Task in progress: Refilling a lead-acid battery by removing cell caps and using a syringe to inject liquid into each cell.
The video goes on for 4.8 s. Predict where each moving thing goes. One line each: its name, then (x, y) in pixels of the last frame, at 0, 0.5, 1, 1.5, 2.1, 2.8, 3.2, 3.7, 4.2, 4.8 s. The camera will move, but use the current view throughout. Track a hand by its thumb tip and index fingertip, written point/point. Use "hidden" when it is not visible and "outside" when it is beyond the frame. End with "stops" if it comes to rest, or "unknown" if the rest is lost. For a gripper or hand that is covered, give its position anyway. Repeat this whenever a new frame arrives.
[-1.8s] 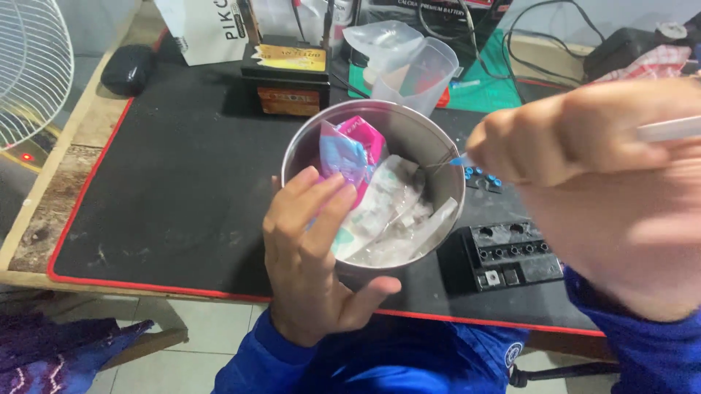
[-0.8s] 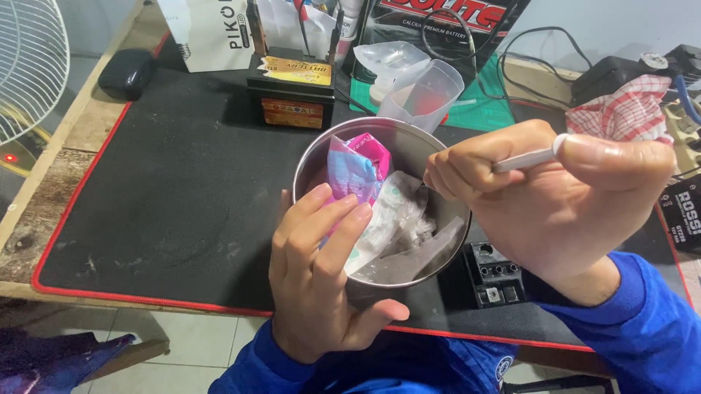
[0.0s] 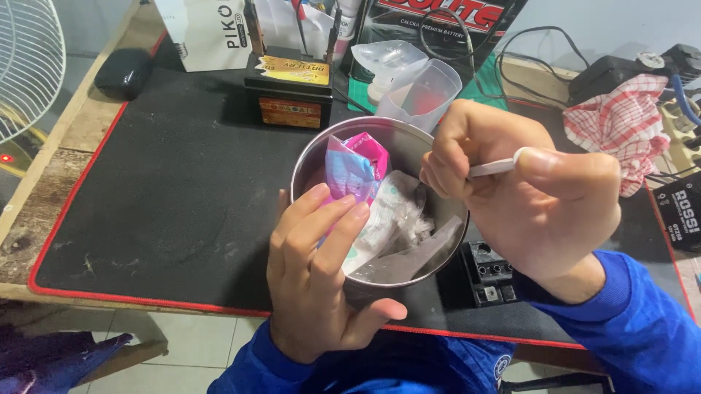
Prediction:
clear plastic syringe with white plunger and blue needle hub: (469, 172) (457, 184) (489, 185) (467, 200) (458, 204) (470, 210) (438, 210) (441, 219) (460, 219) (436, 220)
left hand: (401, 315)/(360, 216) (403, 316)/(360, 214) (411, 315)/(367, 211) (437, 200)/(432, 193) (461, 205)/(459, 220) (427, 207)/(443, 230) (415, 201)/(431, 229) (429, 210)/(437, 230) (426, 204)/(445, 224) (421, 204)/(429, 226)
right hand: (520, 171)/(467, 177) (487, 168)/(472, 171) (555, 182)/(497, 183) (514, 186)/(498, 185) (511, 232)/(462, 241) (560, 212)/(582, 206) (452, 197)/(478, 234) (472, 208)/(435, 198) (536, 197)/(472, 223) (442, 214)/(456, 225)

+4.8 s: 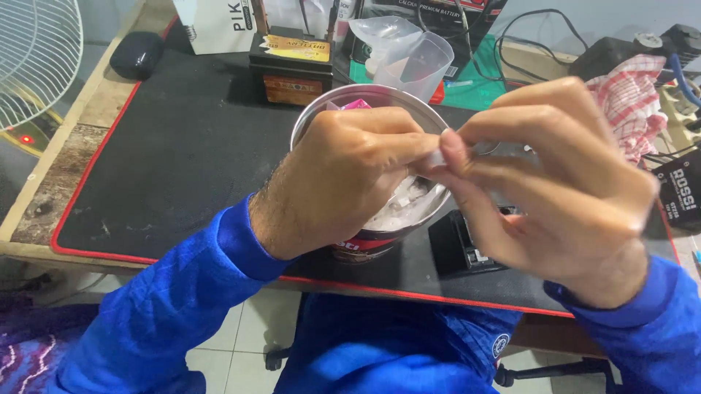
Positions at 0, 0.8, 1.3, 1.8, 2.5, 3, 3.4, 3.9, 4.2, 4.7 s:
clear plastic syringe with white plunger and blue needle hub: (434, 159) (448, 156) (443, 157) (444, 159) (458, 168) (427, 165) (458, 169) (434, 165) (462, 173) (420, 167)
left hand: (421, 149)/(428, 168) (421, 152)/(434, 168) (425, 152)/(433, 164) (418, 151)/(431, 168) (420, 155)/(428, 176) (420, 153)/(424, 176) (424, 155)/(427, 175) (422, 157)/(427, 173) (426, 162)/(428, 183) (418, 156)/(427, 171)
right hand: (439, 147)/(452, 158) (493, 152)/(479, 159) (479, 134)/(459, 159) (493, 170)/(469, 150) (563, 199)/(569, 175) (439, 156)/(443, 168) (555, 228)/(566, 192) (465, 153)/(450, 166) (570, 219)/(573, 200) (426, 155)/(446, 191)

